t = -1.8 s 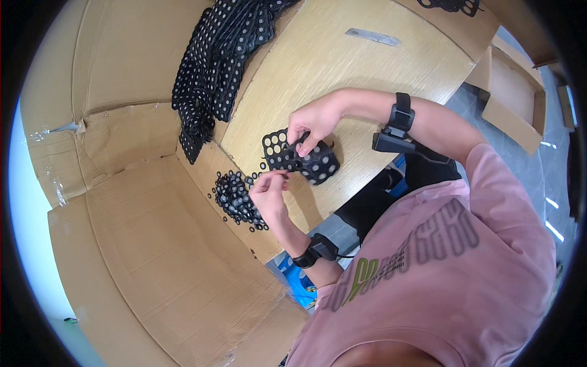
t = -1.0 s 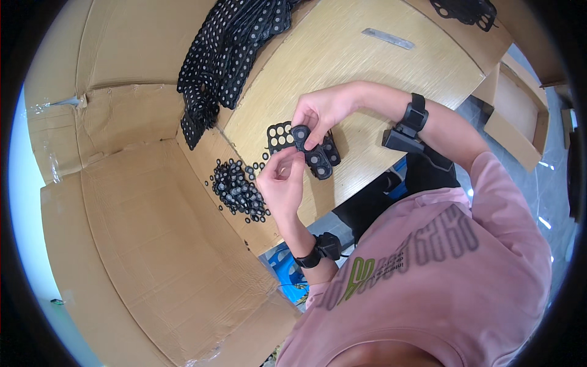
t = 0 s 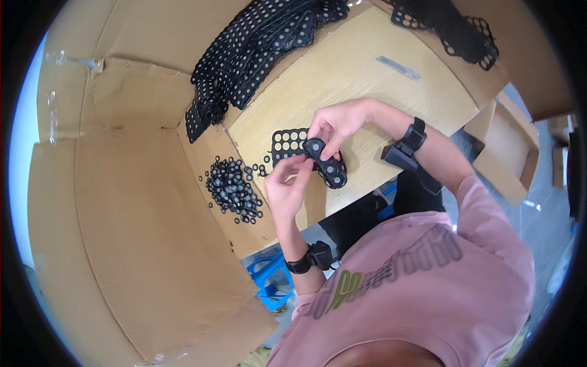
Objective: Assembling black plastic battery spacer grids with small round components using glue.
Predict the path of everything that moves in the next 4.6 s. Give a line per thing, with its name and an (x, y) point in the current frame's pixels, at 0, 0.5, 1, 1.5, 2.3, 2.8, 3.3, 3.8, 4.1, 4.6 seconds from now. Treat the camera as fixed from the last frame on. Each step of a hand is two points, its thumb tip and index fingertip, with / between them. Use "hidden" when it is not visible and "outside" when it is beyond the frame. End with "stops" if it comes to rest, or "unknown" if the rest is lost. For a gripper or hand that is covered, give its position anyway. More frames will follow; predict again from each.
black perforated rubber sheet: (314, 154) (313, 150) (322, 147) (330, 141) (329, 152) (329, 148) (338, 141) (339, 137) (340, 136) (345, 137)
silver metal blade: (398, 67) (398, 67) (398, 67) (401, 67) (305, 155) (320, 165) (317, 169) (311, 170) (309, 170) (300, 170)
left hand: (306, 166)/(303, 160) (271, 175)/(272, 173) (260, 179)/(253, 174) (301, 154)/(278, 151) (292, 167)/(293, 174) (291, 174)/(290, 178) (286, 173)/(284, 178) stops
right hand: (327, 161)/(319, 160) (352, 142)/(348, 139) (413, 72)/(413, 62) (400, 68)/(399, 65) (296, 152)/(300, 153) (309, 168)/(313, 169) (305, 170)/(314, 171) (301, 170)/(312, 170) stops

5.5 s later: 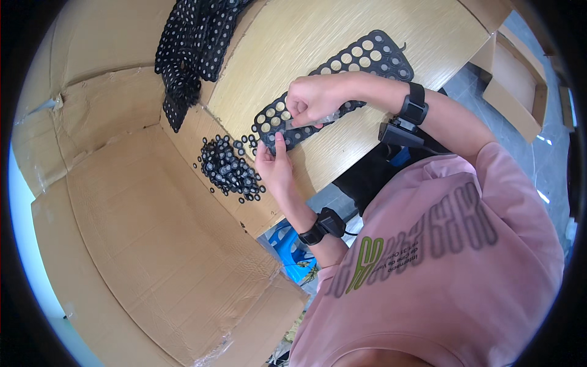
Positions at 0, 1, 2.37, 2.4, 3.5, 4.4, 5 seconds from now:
black perforated rubber sheet: (332, 79) (332, 79) (327, 87) (327, 87) (320, 95) stops
silver metal blade: (312, 122) (301, 124) (319, 118) (319, 118) (321, 107) (322, 112) (319, 116)
left hand: (277, 134)/(279, 135) (275, 131)/(273, 133) (282, 129)/(273, 127) (282, 129)/(273, 128) (274, 132)/(271, 134) (283, 121)/(278, 123) (285, 123)/(275, 123)
right hand: (299, 125)/(311, 122) (290, 123)/(304, 120) (304, 121)/(316, 119) (304, 120)/(316, 119) (307, 108)/(322, 108) (306, 113)/(321, 112) (303, 116)/(322, 115)

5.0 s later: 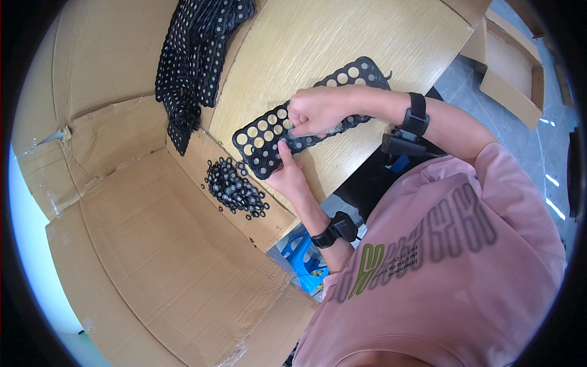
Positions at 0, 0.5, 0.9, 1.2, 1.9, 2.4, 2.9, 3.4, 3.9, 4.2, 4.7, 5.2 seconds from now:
black perforated rubber sheet: (311, 114) (311, 113) (310, 116) (310, 116) (306, 116) (303, 116) (302, 115) (306, 111) (299, 124) (312, 132) (317, 130) (316, 128)
silver metal blade: (312, 133) (296, 135) (320, 124) (322, 126) (308, 131) (304, 131) (301, 131) (319, 122) (324, 118) (333, 126) (331, 139) (324, 141)
left hand: (281, 142)/(272, 143) (281, 141)/(266, 140) (288, 138)/(286, 144) (285, 136)/(293, 145) (286, 139)/(290, 144) (287, 138)/(300, 159) (285, 136)/(299, 155) (291, 132)/(306, 145) (289, 134)/(299, 137) (305, 147)/(314, 156) (296, 152)/(310, 162) (298, 152)/(305, 156)
right hand: (297, 135)/(314, 132) (299, 134)/(313, 127) (310, 125)/(321, 124) (309, 126)/(321, 124) (302, 128)/(319, 127) (302, 129)/(319, 127) (299, 128)/(318, 127) (298, 122)/(316, 119) (308, 119)/(321, 119) (314, 133)/(329, 127) (314, 138)/(334, 134) (311, 141)/(332, 133)

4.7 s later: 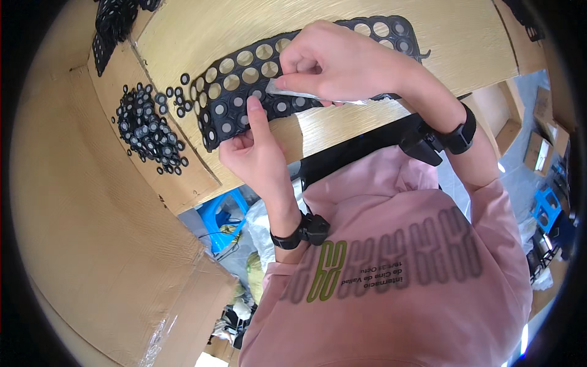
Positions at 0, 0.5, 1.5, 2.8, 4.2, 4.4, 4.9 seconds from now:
black perforated rubber sheet: (292, 75) (288, 72) (303, 62) (293, 61) (301, 60) (300, 60) (294, 57)
silver metal blade: (312, 95) (299, 94) (344, 80) (325, 88) (350, 84) (346, 86) (319, 80)
left hand: (250, 97)/(264, 116) (251, 97)/(259, 105) (278, 78)/(274, 78) (267, 86)/(266, 87) (278, 78)/(270, 77) (278, 77)/(268, 75) (280, 81)/(262, 73)
right hand: (289, 85)/(318, 90) (280, 87)/(315, 87) (307, 69)/(328, 78) (297, 77)/(324, 82) (321, 70)/(350, 79) (319, 73)/(346, 81) (312, 73)/(336, 73)

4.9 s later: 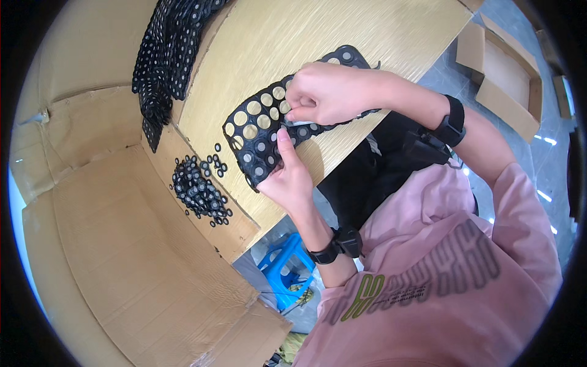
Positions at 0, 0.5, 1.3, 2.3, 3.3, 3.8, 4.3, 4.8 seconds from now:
silver metal blade: (305, 122) (337, 109) (325, 114) (347, 105) (327, 109) (364, 93) (363, 99) (345, 102)
left hand: (279, 133)/(267, 131) (292, 129)/(288, 130) (288, 130)/(277, 128) (300, 116)/(282, 111) (296, 119)/(276, 118) (305, 109)/(288, 104) (306, 113)/(287, 110) (308, 113)/(282, 110)
right hand: (297, 118)/(317, 112) (309, 107)/(333, 105) (306, 110)/(331, 109) (326, 102)/(348, 103) (313, 101)/(335, 96) (333, 91)/(358, 94) (332, 98)/(359, 98) (328, 95)/(354, 92)

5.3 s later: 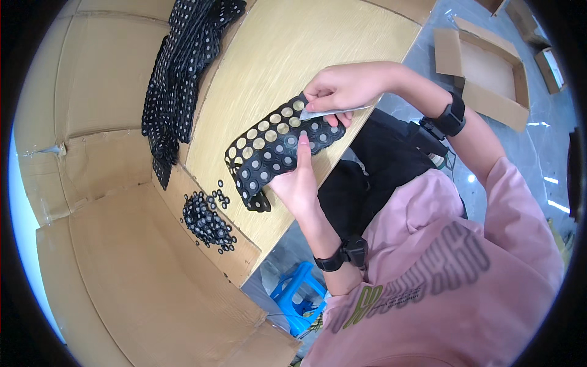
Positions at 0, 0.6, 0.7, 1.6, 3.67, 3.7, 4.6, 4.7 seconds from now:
black perforated rubber sheet: (271, 147) (269, 146) (268, 148) (273, 145) (282, 144) stops
silver metal blade: (335, 111) (329, 125) (328, 126) (315, 133) (350, 118) (350, 118) (332, 125) (332, 128)
left hand: (303, 138)/(274, 135) (298, 138)/(275, 136) (299, 138)/(278, 137) (298, 138)/(300, 145) (308, 128)/(302, 127) (308, 128)/(302, 127) (310, 129)/(302, 129) (313, 131)/(306, 131)
right hand: (310, 109)/(330, 115) (315, 122)/(338, 119) (314, 124)/(338, 119) (315, 127)/(332, 121) (327, 112)/(344, 112) (328, 111)/(344, 112) (323, 121)/(335, 118) (321, 123)/(334, 120)

